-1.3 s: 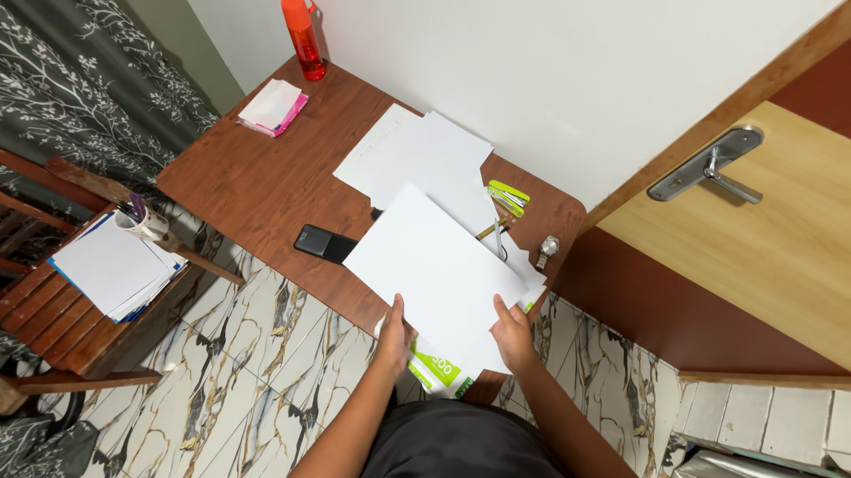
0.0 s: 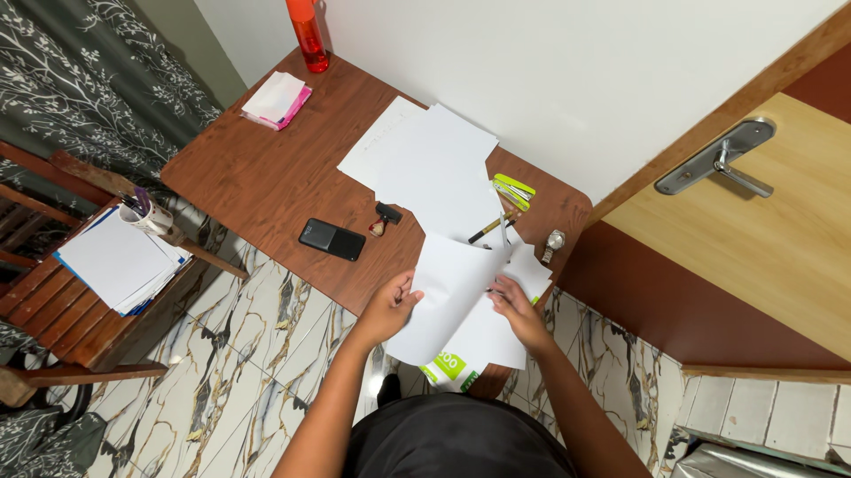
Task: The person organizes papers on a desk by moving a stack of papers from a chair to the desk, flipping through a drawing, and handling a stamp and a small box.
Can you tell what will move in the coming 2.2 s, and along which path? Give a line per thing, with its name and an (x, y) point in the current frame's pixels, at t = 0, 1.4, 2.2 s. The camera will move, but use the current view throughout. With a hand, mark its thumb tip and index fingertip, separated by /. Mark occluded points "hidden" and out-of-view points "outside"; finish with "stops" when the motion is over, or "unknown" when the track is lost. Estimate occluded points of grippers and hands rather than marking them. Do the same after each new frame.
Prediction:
stack of white paper sheets: (445, 295) (449, 278) (437, 290)
left hand: (421, 293)/(426, 275) (412, 283)/(389, 254) (397, 296)/(380, 270)
right hand: (496, 297)/(498, 277) (488, 292)/(479, 284) (472, 308)/(470, 298)

